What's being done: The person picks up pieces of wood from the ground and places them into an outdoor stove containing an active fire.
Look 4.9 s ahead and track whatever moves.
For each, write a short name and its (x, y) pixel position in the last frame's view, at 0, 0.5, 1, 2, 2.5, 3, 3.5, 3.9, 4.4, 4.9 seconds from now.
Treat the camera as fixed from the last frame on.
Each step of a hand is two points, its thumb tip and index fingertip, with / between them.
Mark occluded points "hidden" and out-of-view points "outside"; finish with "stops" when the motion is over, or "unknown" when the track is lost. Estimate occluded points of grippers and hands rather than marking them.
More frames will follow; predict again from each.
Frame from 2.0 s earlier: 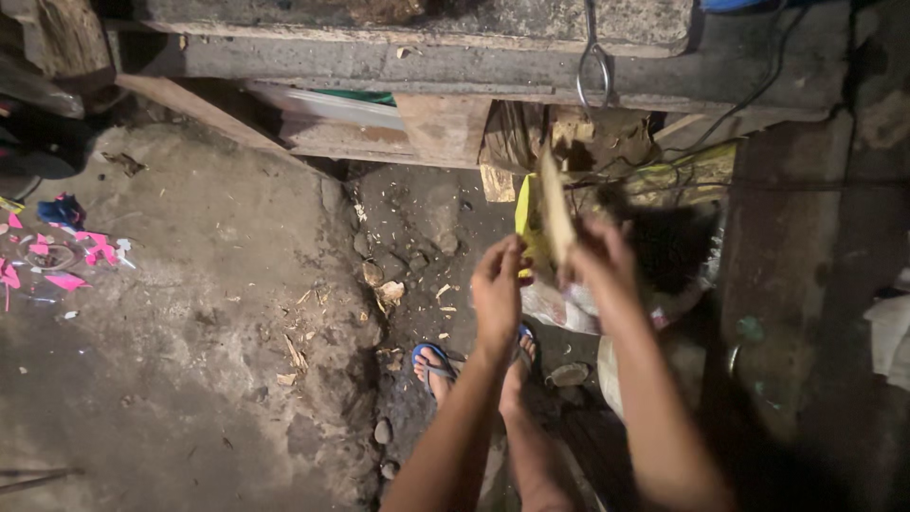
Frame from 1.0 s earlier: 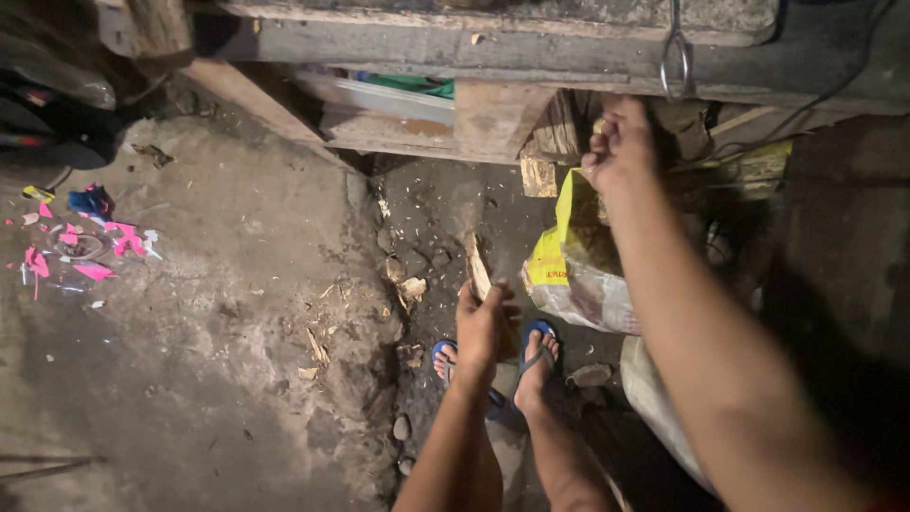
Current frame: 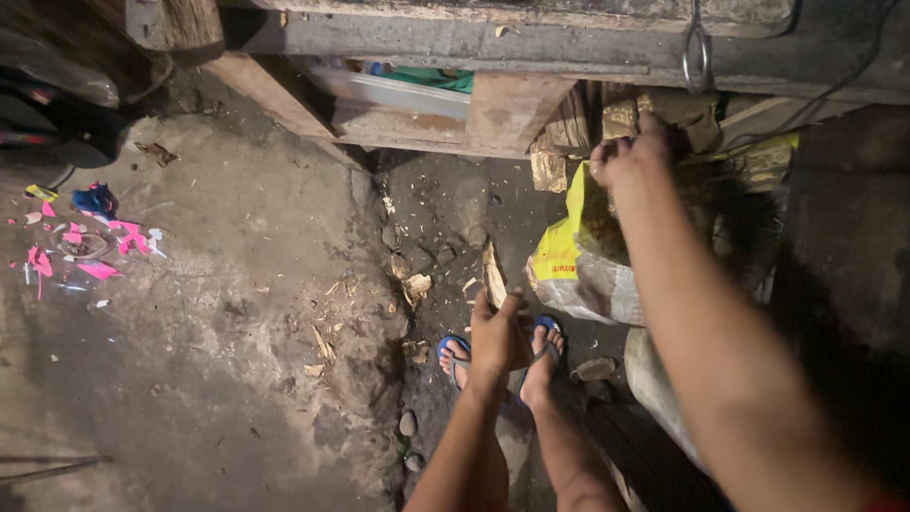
short pointed piece of split wood: (499, 294) (496, 303) (500, 296) (507, 292) (503, 291) (496, 298) (494, 298) (479, 296) (469, 298) (442, 304)
long pale flat piece of split wood: hidden (655, 113) (652, 132) (530, 287) (524, 288) (517, 295) (516, 296) (500, 296) (494, 296) (466, 299)
long slightly curved stick of firewood: hidden hidden hidden hidden hidden hidden hidden (579, 137) (544, 168) (564, 198)
left hand: (517, 295)/(510, 294) (513, 305)/(507, 305) (518, 295)/(513, 297) (543, 304)/(524, 275) (532, 298)/(517, 281) (527, 307)/(510, 290) (522, 308)/(509, 291) (510, 305)/(492, 284) (501, 310)/(484, 282) (473, 317)/(466, 289)
right hand: (647, 113)/(629, 127) (654, 97)/(639, 105) (664, 157)/(646, 137) (560, 145)/(589, 119) (636, 111)/(626, 108) (591, 125)/(609, 137) (547, 137)/(572, 128) (597, 130)/(590, 130) (542, 176)/(572, 158) (585, 235)/(584, 232)

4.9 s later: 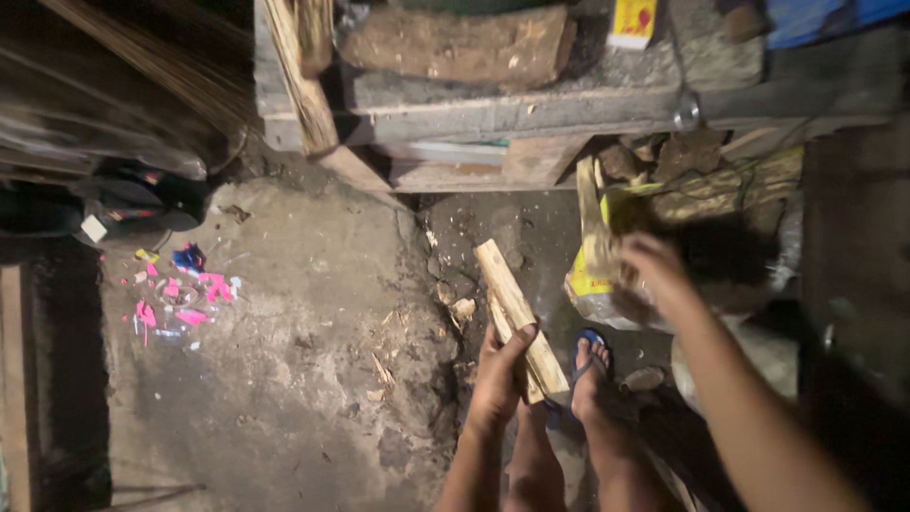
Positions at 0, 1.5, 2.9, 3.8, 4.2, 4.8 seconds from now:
long pale flat piece of split wood: (520, 319) (241, 37) outside outside outside outside
long slightly curved stick of firewood: (594, 225) outside outside outside stops
left hand: (529, 333)/(519, 311) (243, 39)/(323, 7) outside outside outside outside
right hand: (617, 255)/(616, 252) outside outside outside outside outside

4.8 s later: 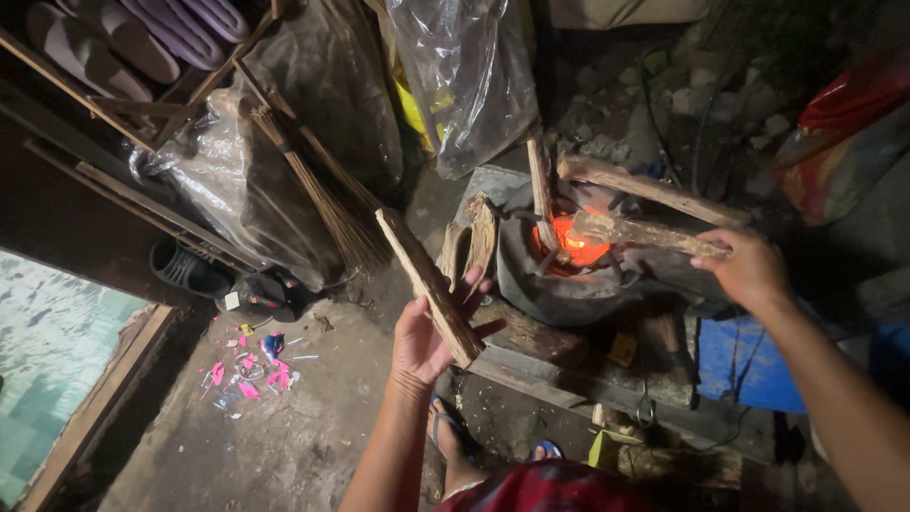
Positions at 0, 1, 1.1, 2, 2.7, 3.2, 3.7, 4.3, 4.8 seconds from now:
right hand: (691, 262)/(703, 238) (688, 261)/(697, 236) (689, 260)/(698, 236) (685, 258)/(691, 236) (682, 260)/(690, 242) (683, 260)/(686, 241) (689, 259)/(686, 241) (690, 259)/(682, 241) (672, 262)/(679, 235)

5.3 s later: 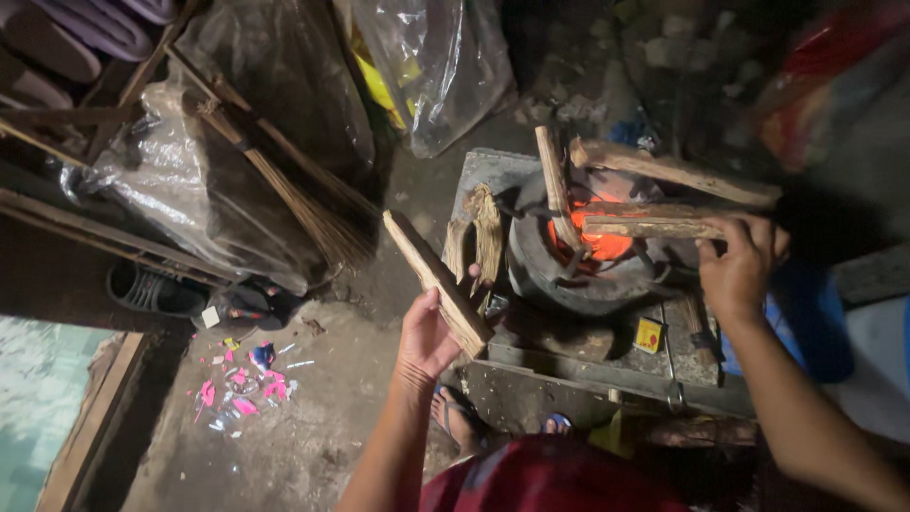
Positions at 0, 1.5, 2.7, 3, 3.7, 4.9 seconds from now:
long pale flat piece of split wood: (435, 284) (435, 248) (450, 254) (447, 259) (447, 268) (445, 275)
left hand: (433, 290)/(465, 265) (430, 254)/(462, 233) (447, 260)/(470, 244) (446, 264)/(473, 247) (446, 273)/(468, 252) (441, 283)/(464, 267)
right hand: (699, 247)/(705, 231) (694, 237)/(679, 211) (691, 249)/(691, 218) (691, 248)/(687, 227) (688, 234)/(677, 223) (693, 253)/(722, 199)

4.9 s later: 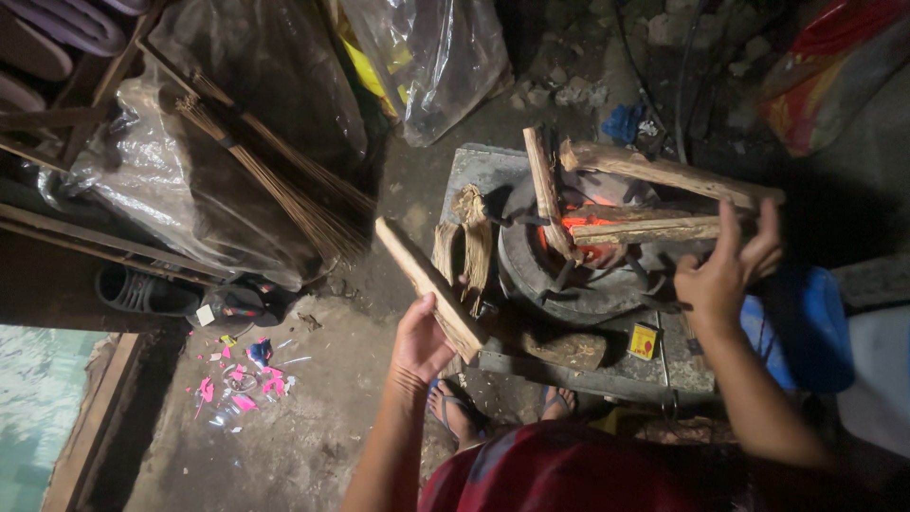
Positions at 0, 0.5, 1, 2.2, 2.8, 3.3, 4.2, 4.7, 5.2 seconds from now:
short pointed piece of split wood: hidden (470, 309) (516, 298) (490, 258) (523, 244) (535, 260) (576, 252) (569, 245) (571, 244)
long pale flat piece of split wood: (429, 289) (482, 263) (588, 286) (865, 307) hidden hidden hidden hidden hidden
rough bark-covered piece of wood: (647, 230) (647, 230) hidden (642, 233) (665, 222) (661, 227) (654, 233) (658, 234) (672, 231)
left hand: (425, 298)/(449, 278) (488, 286)/(484, 261) (551, 332)/(545, 286) (470, 290)/(478, 249) (506, 273)/(497, 239) (517, 271)/(554, 248) (559, 260)/(592, 250) (580, 279)/(568, 256) (565, 271)/(574, 259)
right hand: (690, 260)/(722, 205) (702, 217)/(695, 202) (627, 238)/(620, 203) (693, 245)/(682, 221) (705, 235)/(705, 210) (706, 241)/(701, 214) (703, 247)/(692, 223) (705, 250)/(697, 226) (718, 253)/(713, 224)

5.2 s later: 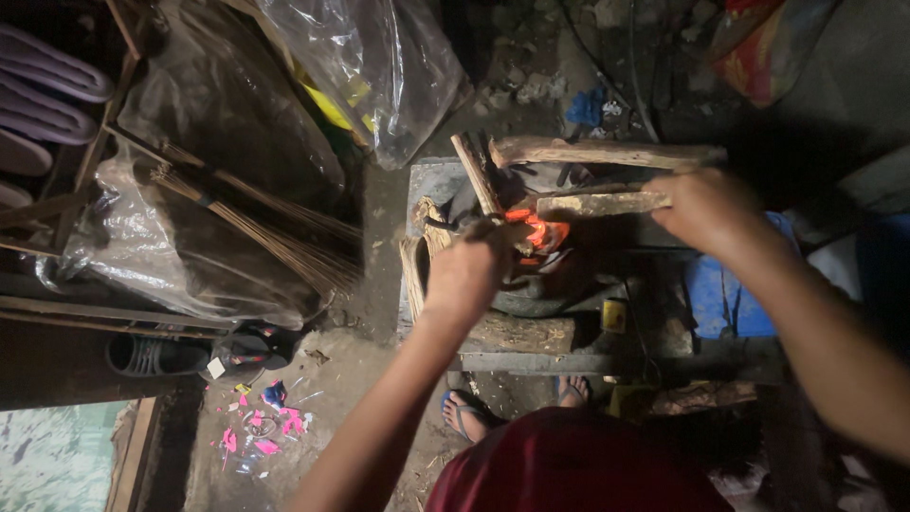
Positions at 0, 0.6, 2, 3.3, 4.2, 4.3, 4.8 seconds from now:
short pointed piece of split wood: (506, 235) (505, 235) (511, 231) (518, 233) (518, 232) (519, 231) (532, 237)
rough bark-covered piece of wood: (607, 203) (614, 199) (632, 206) (635, 221) stops
left hand: (505, 261)/(513, 248) (507, 246)/(523, 228) (513, 253)/(497, 238) (506, 246)/(498, 234) (514, 249)/(536, 223) (525, 247)/(517, 236) (534, 259)/(539, 226)
right hand: (654, 216)/(645, 190) (664, 210)/(657, 184) (678, 226)/(679, 195) (677, 239)/(674, 211) (674, 233)/(672, 204) stops

